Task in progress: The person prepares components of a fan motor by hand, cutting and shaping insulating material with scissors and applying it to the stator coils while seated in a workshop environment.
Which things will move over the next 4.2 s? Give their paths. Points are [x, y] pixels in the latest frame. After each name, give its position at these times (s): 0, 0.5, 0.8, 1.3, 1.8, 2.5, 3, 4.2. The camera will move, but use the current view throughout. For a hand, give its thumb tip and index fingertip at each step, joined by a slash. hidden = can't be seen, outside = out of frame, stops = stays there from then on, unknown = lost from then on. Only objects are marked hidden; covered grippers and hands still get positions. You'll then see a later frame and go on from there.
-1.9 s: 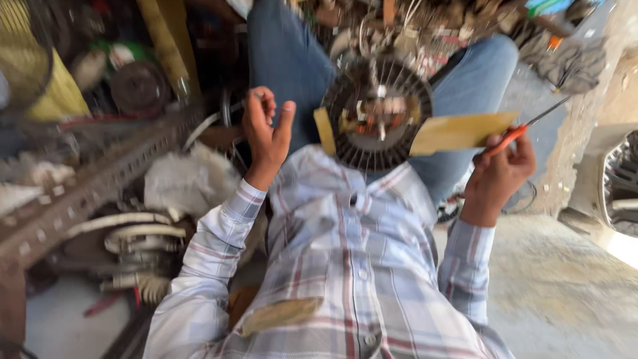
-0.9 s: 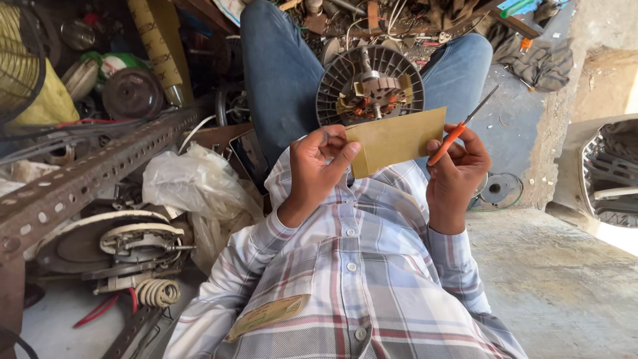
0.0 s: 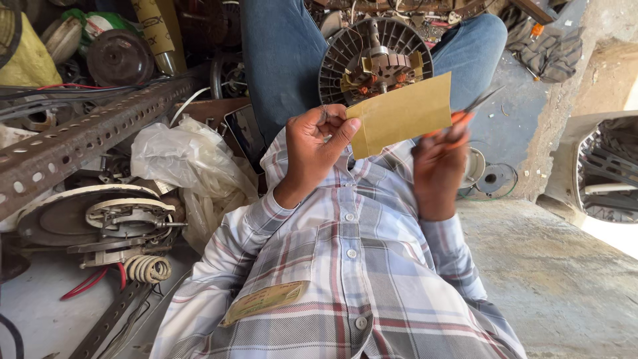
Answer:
orange-handled scissors: [462, 117] [393, 148] [387, 149] [388, 144] [386, 143] [386, 141] [384, 142] [383, 162]
large yellow insulation sheet: [401, 114] [408, 101] [404, 102] [402, 96] [399, 97] [400, 95] [399, 94] [380, 81]
small yellow insulation strip: [357, 137] [359, 133] [353, 128] [354, 121] [354, 122] [356, 121] [353, 121] [339, 117]
left hand: [355, 122]/[352, 117] [354, 118]/[347, 112] [352, 121]/[349, 113] [356, 126]/[359, 117] [355, 125]/[356, 115] [356, 124]/[353, 117] [354, 123]/[354, 116] [336, 112]/[336, 112]
right hand: [458, 128]/[456, 129] [372, 147]/[395, 118] [371, 146]/[388, 122] [372, 140]/[385, 129] [373, 139]/[381, 127] [373, 138]/[382, 127] [371, 139]/[382, 125] [381, 184]/[375, 165]

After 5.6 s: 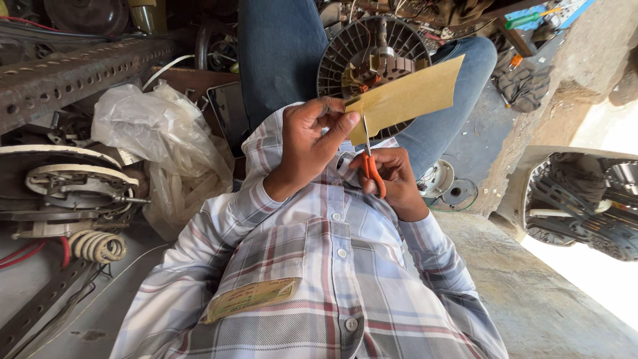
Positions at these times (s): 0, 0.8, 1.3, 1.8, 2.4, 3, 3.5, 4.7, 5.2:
orange-handled scissors: [369, 158] [369, 160] [371, 162] [371, 152] [368, 154] [363, 145] [368, 161] [358, 166] [361, 167]
large yellow insulation sheet: [407, 97] [404, 109] [403, 107] [395, 104] [381, 98] [400, 78] hidden hidden hidden
small yellow insulation strip: [355, 120] [354, 127] [356, 131] [353, 133] [349, 135] [339, 142] [327, 138] [326, 142] [326, 145]
small yellow insulation strip: hidden hidden hidden hidden hidden [341, 158] [341, 134] [337, 141] [338, 142]
left hand: [354, 115]/[355, 112] [354, 125]/[353, 125] [357, 129]/[355, 131] [356, 135]/[353, 135] [349, 137]/[347, 137] [339, 143]/[340, 142] [330, 136]/[307, 146] [327, 141]/[315, 151] [330, 144]/[316, 150]
right hand: [361, 187]/[353, 168] [357, 180]/[349, 157] [358, 176]/[351, 159] [358, 175]/[353, 155] [357, 173]/[353, 154] [355, 171]/[351, 159] [363, 188]/[355, 170] [354, 193]/[347, 174] [356, 192]/[351, 173]

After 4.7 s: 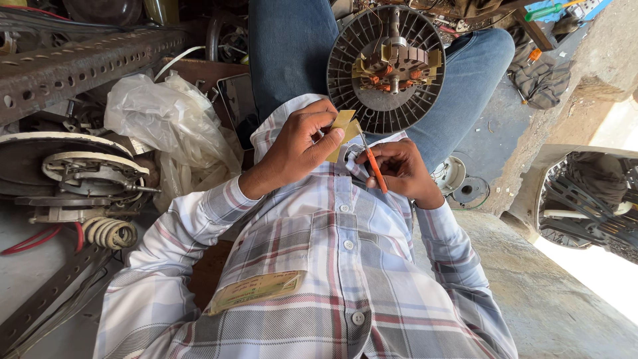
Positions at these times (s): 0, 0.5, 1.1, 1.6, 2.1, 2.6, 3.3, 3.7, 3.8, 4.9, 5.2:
orange-handled scissors: [371, 158] [374, 158] [389, 169] [429, 117] [416, 118] stops
small yellow insulation strip: [340, 132] [339, 134] [340, 129] [342, 76] [343, 66] [338, 52] [332, 77] [388, 20] [372, 33] [331, 79] [330, 81]
small yellow insulation strip: [351, 131] [352, 132] [350, 132] [336, 100] [336, 94] hidden hidden hidden hidden hidden hidden
left hand: [341, 131]/[328, 140] [344, 133]/[330, 139] [340, 130]/[326, 137] [336, 84]/[326, 85] [333, 77]/[326, 79] [324, 72]/[333, 62] [320, 93]/[317, 101] [367, 58]/[365, 39] [350, 61]/[350, 48] [325, 90]/[335, 88] [325, 91]/[337, 81]
right hand: [366, 185]/[359, 165] [367, 183]/[363, 164] [380, 173]/[382, 156] [424, 131]/[450, 123] [475, 81]/[476, 93] [407, 28]/[408, 32] [407, 21]/[410, 24] [407, 40]/[413, 43] [418, 40]/[424, 43] outside outside

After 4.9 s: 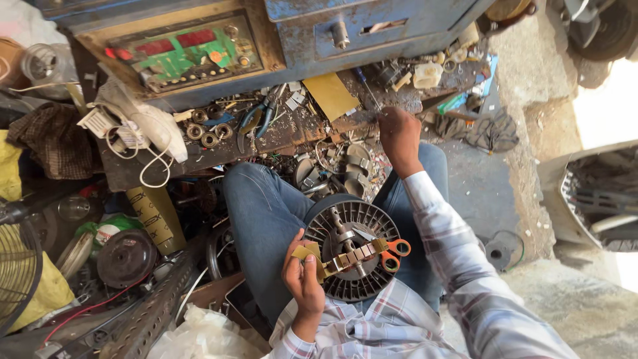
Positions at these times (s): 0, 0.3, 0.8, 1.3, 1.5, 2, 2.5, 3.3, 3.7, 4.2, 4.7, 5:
small yellow insulation strip: [307, 251] [308, 250] [298, 246] [321, 264] [355, 274] [353, 251] [347, 245] stops
small yellow insulation strip: hidden hidden hidden hidden [361, 269] [380, 259] [372, 267] [365, 277] stops
left hand: [308, 258]/[314, 250] [309, 258]/[313, 244] [303, 251]/[304, 241] [323, 272]/[319, 267] [361, 281]/[353, 275] [350, 259]/[346, 253] [370, 290]/[363, 268] [371, 287]/[361, 277] [372, 287]/[363, 280] [364, 280]/[362, 276] [368, 283]/[365, 280] [369, 284]/[366, 281]
right hand: [380, 115]/[384, 112] [366, 119]/[365, 115] [410, 175]/[413, 170] [395, 254]/[393, 244] [370, 268]/[365, 252] [385, 249]/[389, 232] [378, 256]/[383, 245] [374, 275]/[369, 268] [376, 277]/[370, 272] [388, 267]/[376, 265] [376, 275]/[372, 270] [377, 275]/[373, 271]

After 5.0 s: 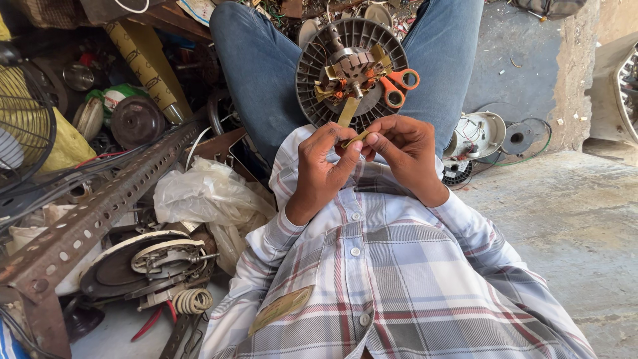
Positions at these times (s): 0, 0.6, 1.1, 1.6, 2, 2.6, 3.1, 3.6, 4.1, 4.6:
small yellow insulation strip: [356, 138] [355, 138] [357, 143] [365, 148] [360, 147] [360, 144] [360, 145] [360, 148] [363, 147] [369, 144]
left hand: [359, 141]/[356, 139] [359, 141]/[357, 136] [364, 147]/[358, 141] [363, 153]/[357, 146] [362, 152]/[355, 144] [357, 147]/[353, 142] [361, 154]/[357, 144] [359, 158]/[356, 147] [362, 158]/[356, 147] [361, 152]/[355, 147]

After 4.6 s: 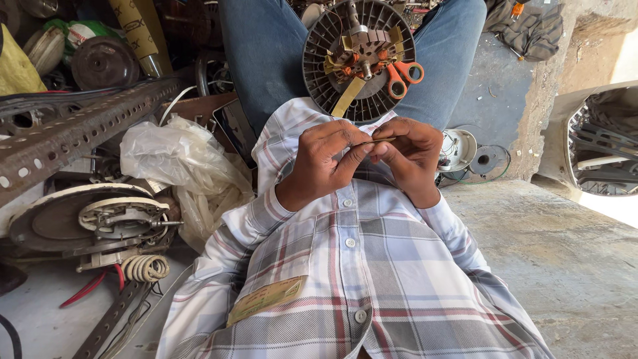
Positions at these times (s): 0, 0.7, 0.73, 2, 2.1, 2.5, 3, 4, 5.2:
small yellow insulation strip: [380, 140] [380, 145] [382, 144] [374, 151] [375, 149] [371, 144] [368, 148] [369, 154] [361, 60]
left hand: [372, 145]/[368, 138] [374, 158]/[370, 149] [374, 158]/[370, 150] [374, 155]/[369, 146] [374, 154]/[370, 145] [371, 145]/[366, 135] [369, 154]/[365, 141] [360, 155]/[362, 144] [343, 70]/[335, 41]
right hand: [378, 142]/[378, 136] [381, 144]/[380, 142] [381, 145]/[379, 143] [379, 147]/[381, 144] [379, 144]/[382, 144] [378, 142]/[380, 142] [374, 147]/[378, 142] [369, 160]/[375, 144] [361, 62]/[373, 48]

